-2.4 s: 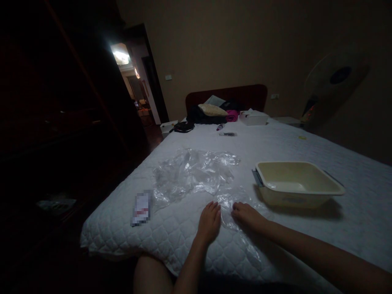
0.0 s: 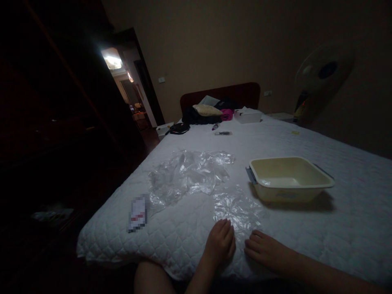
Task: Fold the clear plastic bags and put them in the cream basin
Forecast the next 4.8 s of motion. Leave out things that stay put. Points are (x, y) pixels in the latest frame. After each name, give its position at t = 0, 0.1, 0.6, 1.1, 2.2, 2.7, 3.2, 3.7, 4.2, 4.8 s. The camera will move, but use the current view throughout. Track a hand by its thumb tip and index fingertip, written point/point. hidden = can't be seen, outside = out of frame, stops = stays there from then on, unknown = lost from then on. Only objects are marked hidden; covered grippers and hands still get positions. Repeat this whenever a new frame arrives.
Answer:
clear plastic bag: (239, 214) (239, 213) (234, 208) (231, 208) (231, 208) (238, 209) stops
left hand: (233, 241)/(238, 228) (233, 240)/(237, 228) (233, 241)/(236, 229) (233, 241)/(236, 228) (233, 242)/(236, 230) (234, 241)/(236, 230) (234, 241)/(237, 231) (234, 242)/(237, 229) (233, 239)/(235, 225) (249, 249)/(248, 234)
right hand: (253, 254)/(246, 254) (251, 251)/(247, 252) (240, 217)/(235, 216) (239, 214)/(236, 214) (238, 211)/(236, 214) (266, 229)/(258, 224) (260, 224)/(251, 221) (264, 225)/(253, 224) (261, 239)/(257, 244) (266, 240)/(255, 239)

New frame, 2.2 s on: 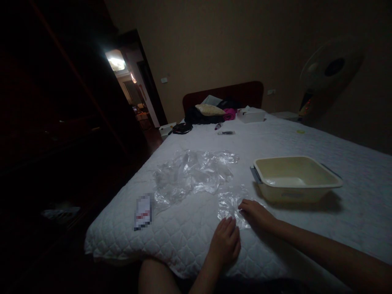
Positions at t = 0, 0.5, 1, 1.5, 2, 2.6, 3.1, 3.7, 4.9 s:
clear plastic bag: (236, 207) (242, 209) (242, 208) (242, 208) (244, 210) (243, 210) (237, 209) (236, 209) (243, 205)
left hand: (238, 241)/(241, 230) (239, 240)/(241, 229) (239, 241)/(242, 231) (239, 241)/(241, 229) (238, 238)/(240, 224) (254, 248)/(253, 234) (253, 249)/(253, 234) (253, 250)/(253, 235) (256, 243)/(252, 227)
right hand: (243, 211)/(240, 213) (272, 229)/(264, 224) (265, 223)/(256, 221) (270, 224)/(258, 224) (267, 239)/(262, 244) (271, 240)/(260, 239) (255, 215)/(243, 214) (249, 211)/(245, 211) (281, 226)/(276, 230)

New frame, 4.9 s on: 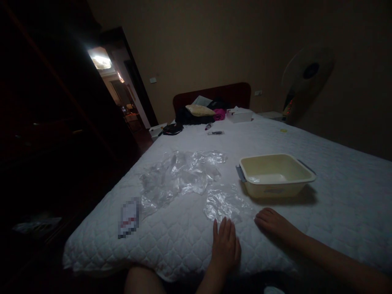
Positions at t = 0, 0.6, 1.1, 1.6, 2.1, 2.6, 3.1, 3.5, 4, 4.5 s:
clear plastic bag: (228, 204) (231, 203) (230, 204) (229, 206) (229, 206) (230, 206) (229, 207) (232, 209) (237, 211) (236, 211)
left hand: (239, 240)/(236, 224) (243, 235)/(237, 218) (240, 237)/(237, 222) (240, 237)/(237, 222) (240, 238)/(239, 224) (241, 238)/(238, 222) (241, 240)/(240, 225) (241, 240)/(240, 226) (243, 243)/(242, 226) (246, 240)/(248, 227)
right hand: (261, 221)/(257, 226) (266, 233)/(262, 235) (244, 218)/(241, 214) (241, 219)/(239, 218) (246, 219)/(240, 216) (243, 215)/(242, 219) (242, 216)/(240, 216) (253, 217)/(246, 215) (273, 241)/(262, 236) (275, 245)/(264, 237)

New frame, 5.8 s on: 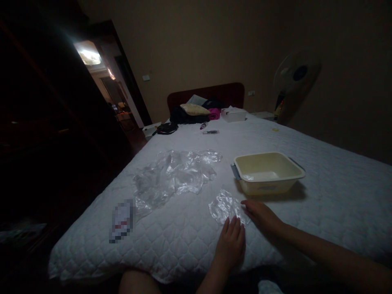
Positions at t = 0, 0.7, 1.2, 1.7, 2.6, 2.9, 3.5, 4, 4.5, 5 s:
clear plastic bag: (227, 208) (226, 209) (230, 210) (224, 214) (221, 216) (221, 215) (220, 216) (219, 220) stops
left hand: (244, 241)/(244, 227) (240, 242)/(245, 234) (206, 204)/(207, 205) unknown
right hand: (246, 210)/(241, 205) (245, 210)/(242, 211) (255, 209)/(260, 216) (243, 208)/(243, 207) (236, 202)/(237, 203) (235, 201)/(236, 201) (234, 204)/(235, 201) (236, 205)/(237, 203) (235, 202)/(237, 202) (238, 207)/(245, 212)

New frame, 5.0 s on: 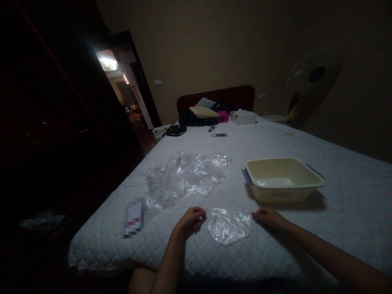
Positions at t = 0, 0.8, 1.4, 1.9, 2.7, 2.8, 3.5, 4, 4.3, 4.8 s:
left hand: (206, 212)/(206, 216) (213, 221)/(212, 221) (217, 220)/(214, 214) (217, 218)/(214, 214) (217, 219)/(214, 213) (217, 219)/(214, 213) (211, 219)/(215, 219) (211, 221)/(216, 222) (211, 221)/(216, 222) (212, 221)/(214, 218)
right hand: (250, 213)/(257, 219) (244, 214)/(250, 215) (244, 220)/(252, 219) (242, 213)/(249, 217) (244, 216)/(247, 216) (244, 217)/(247, 215) (254, 218)/(250, 220) (256, 221)/(247, 217) (242, 212)/(236, 206) (233, 248)/(224, 223)

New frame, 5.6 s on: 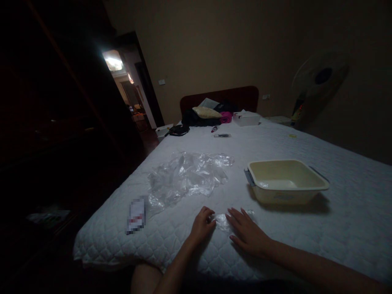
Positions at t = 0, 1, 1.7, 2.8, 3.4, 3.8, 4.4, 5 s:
clear plastic bag: (232, 220) (234, 222) (234, 222) (233, 220) (229, 220) (232, 232) (235, 232) (235, 234)
left hand: (214, 222)/(216, 215) (217, 233)/(223, 224) (215, 230)/(219, 224) (216, 232)/(220, 227) (211, 231)/(213, 216) (220, 229)/(225, 222) (228, 234)/(233, 229) (229, 234)/(233, 230)
right hand: (233, 239)/(225, 217) (232, 252)/(222, 225) (246, 242)/(239, 221) (233, 228)/(230, 230) (236, 226)/(233, 228) (240, 228)/(234, 224) (243, 230)/(237, 225) (245, 233)/(237, 229)

